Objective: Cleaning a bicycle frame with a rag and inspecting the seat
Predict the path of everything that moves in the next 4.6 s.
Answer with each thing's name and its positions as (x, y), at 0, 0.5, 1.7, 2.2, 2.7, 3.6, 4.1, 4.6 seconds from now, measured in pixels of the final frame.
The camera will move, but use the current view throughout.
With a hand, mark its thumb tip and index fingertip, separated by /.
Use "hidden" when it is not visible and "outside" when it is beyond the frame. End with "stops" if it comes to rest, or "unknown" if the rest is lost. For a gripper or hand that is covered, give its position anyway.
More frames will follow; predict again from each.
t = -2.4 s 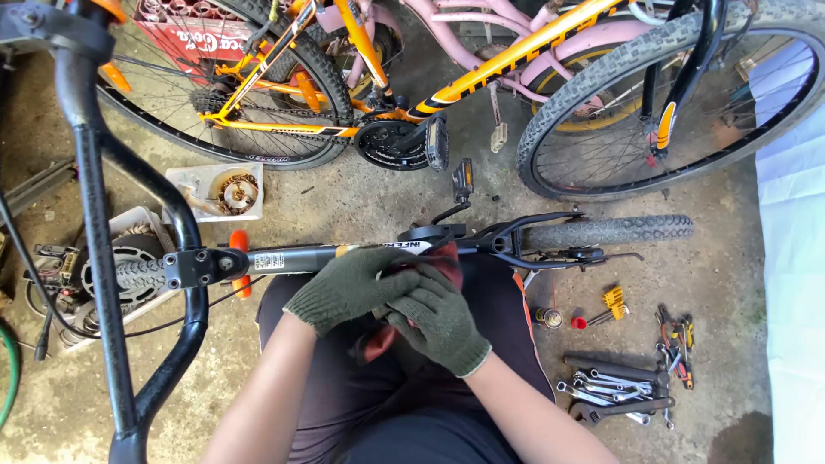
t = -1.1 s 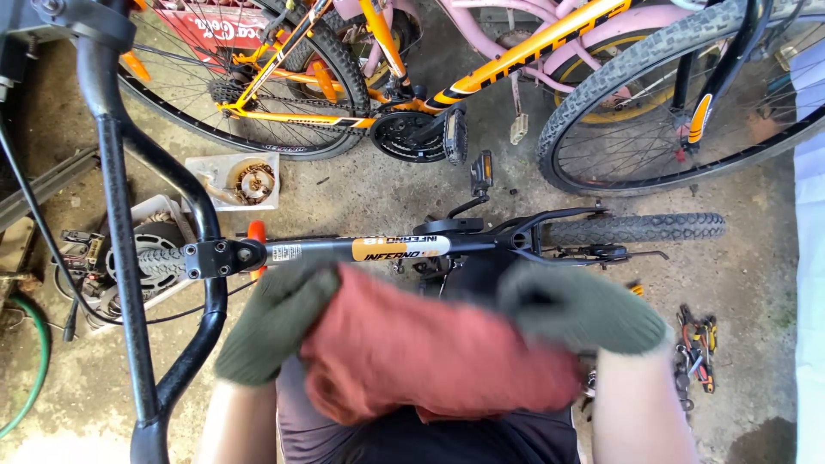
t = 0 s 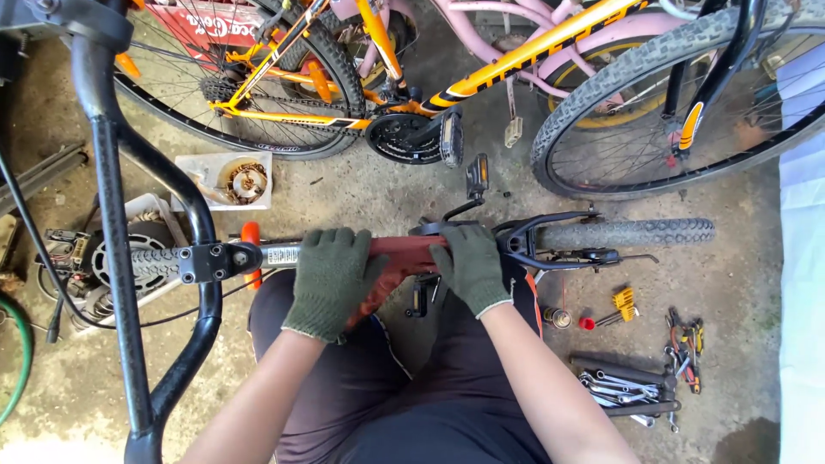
red rag: (397, 262) (364, 259) (374, 245) (382, 281) (421, 245) (597, 207) (619, 248) (618, 234)
left hand: (384, 260)/(365, 237) (346, 244)/(338, 224) (366, 253)/(347, 232) (364, 228)/(340, 232) (399, 250)/(392, 255) (384, 269)/(365, 238) (371, 265)/(361, 241) (367, 261)/(365, 240)
right hand: (429, 246)/(439, 233) (355, 274)/(365, 252) (383, 262)/(389, 234) (365, 245)/(367, 242) (444, 243)/(443, 232) (626, 177)/(639, 156) (561, 208)/(565, 211) (539, 201)/(557, 201)

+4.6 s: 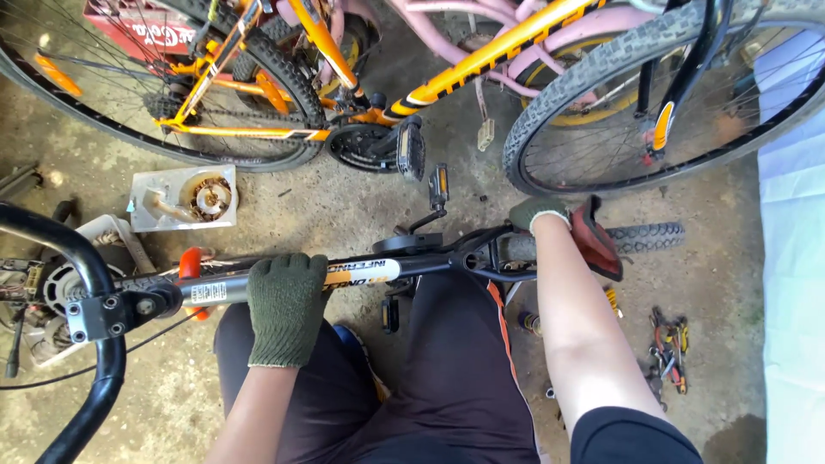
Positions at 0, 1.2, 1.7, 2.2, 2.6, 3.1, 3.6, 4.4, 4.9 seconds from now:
red rag: (593, 240) (537, 262) (516, 300) (433, 273) (422, 265) (425, 286) (432, 278) (407, 268) (419, 265)
black BMX bicycle: (363, 271) (363, 265) (358, 261) (365, 253) (367, 254) (359, 263) (365, 260) stops
left hand: (325, 288)/(319, 267) (319, 277)/(307, 261) (310, 270)/(305, 258) (313, 264)/(311, 256) (319, 264)/(315, 253) (317, 278)/(306, 263) (326, 274)/(313, 258) (332, 276)/(319, 256) (334, 274)/(320, 256)
right hand: (511, 209)/(531, 207) (476, 239)/(483, 228) (492, 266)/(488, 277) (474, 246)/(454, 234) (455, 251)/(436, 233) (460, 235)/(448, 251) (481, 242)/(455, 232) (451, 241)/(441, 235) (430, 246)/(444, 237)

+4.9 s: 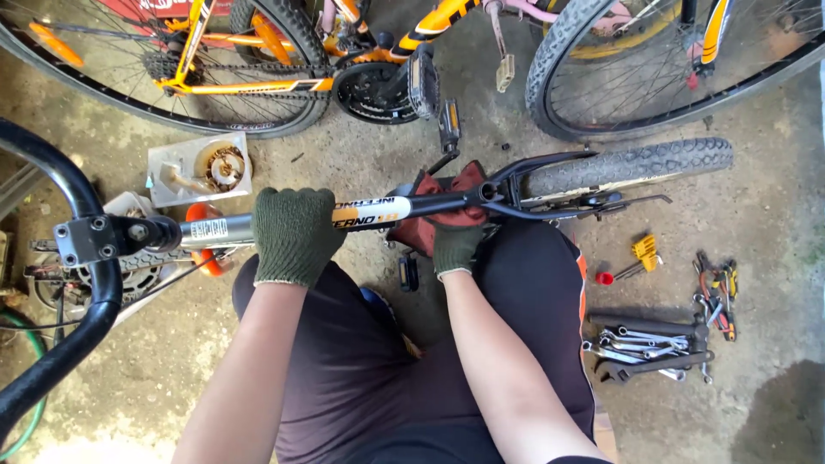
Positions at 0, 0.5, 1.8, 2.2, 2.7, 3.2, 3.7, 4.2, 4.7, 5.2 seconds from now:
red rag: (432, 222) (434, 222) (454, 180) (508, 171) (464, 164) (467, 198) (464, 165) (492, 163) (506, 172) (528, 218)
left hand: (341, 231)/(324, 212) (339, 232)/(322, 212) (336, 230)/(321, 211) (337, 230)/(322, 212) (350, 211)/(326, 211) (362, 218)/(327, 211) (372, 228)/(330, 212) (376, 227)/(352, 214) (386, 234)/(355, 217) (390, 229)/(358, 213)
right hand: (442, 201)/(456, 191) (446, 206)/(452, 201) (451, 194)/(479, 165) (506, 175)/(521, 168) (451, 186)/(478, 169) (470, 194)/(480, 179) (517, 234)/(506, 218) (524, 173)/(503, 156) (485, 184)/(480, 165) (508, 235)/(519, 212)

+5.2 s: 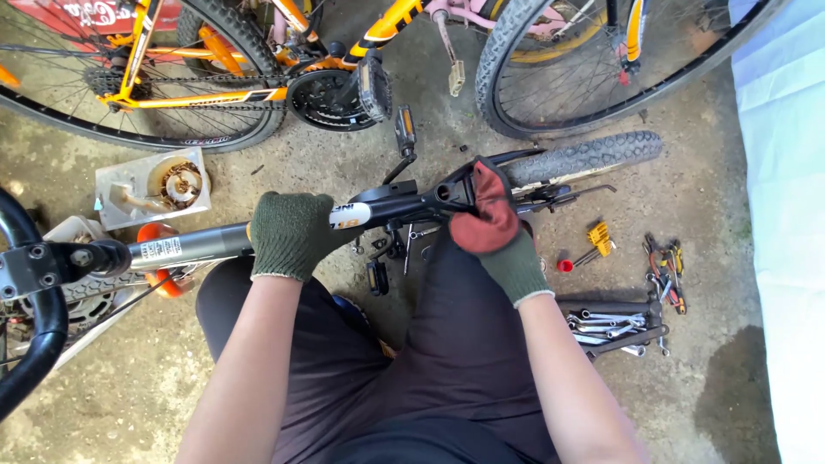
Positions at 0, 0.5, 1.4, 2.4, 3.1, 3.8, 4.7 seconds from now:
red rag: (487, 213) (524, 214) (501, 217) (485, 110) (425, 186) (408, 192) (427, 195)
right hand: (471, 231)/(478, 208) (514, 216)/(527, 202) (485, 195)/(498, 197) (477, 118)/(494, 106) (435, 187)/(444, 194) (417, 209)/(429, 209) (425, 211)/(431, 206)

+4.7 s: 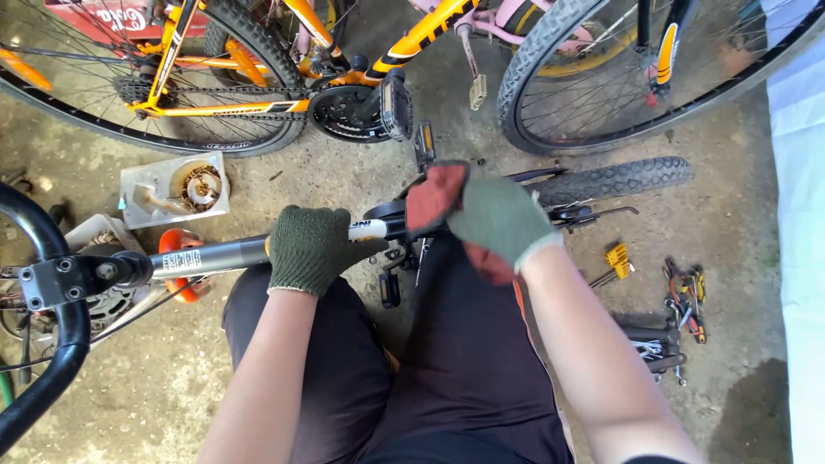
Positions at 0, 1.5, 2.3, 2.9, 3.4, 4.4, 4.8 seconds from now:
red rag: (445, 206) (427, 226) (483, 210) (477, 170) (488, 221) (394, 253) (532, 169)
right hand: (442, 222)/(447, 217) (436, 252)/(436, 213) (488, 151)/(516, 128) (479, 169)/(473, 153) (487, 240)/(491, 229) (398, 273)/(408, 270) (506, 173)/(533, 164)

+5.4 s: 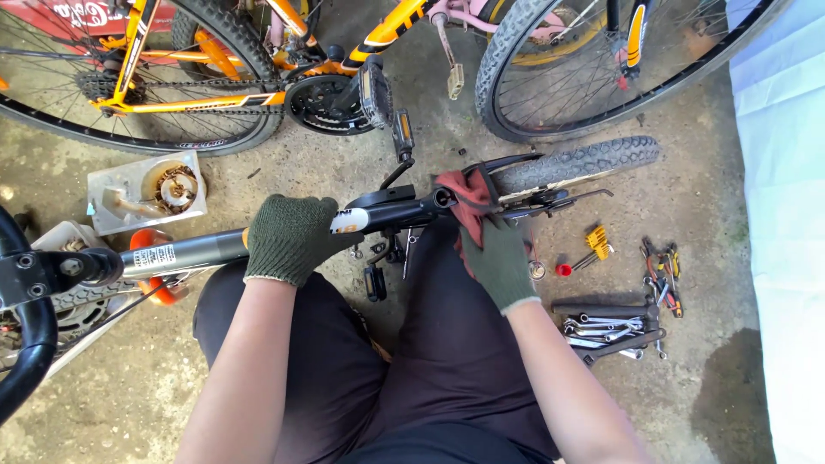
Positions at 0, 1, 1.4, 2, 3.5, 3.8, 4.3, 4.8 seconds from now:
red rag: (469, 200) (459, 177) (484, 197) (536, 190) (440, 152) (459, 145) (431, 173) (444, 194)
right hand: (462, 235)/(470, 217) (465, 214)/(467, 187) (483, 235)/(499, 207) (525, 214)/(531, 197) (431, 158)/(459, 139) (434, 147)/(482, 130) (435, 157)/(452, 171) (460, 191)/(468, 183)

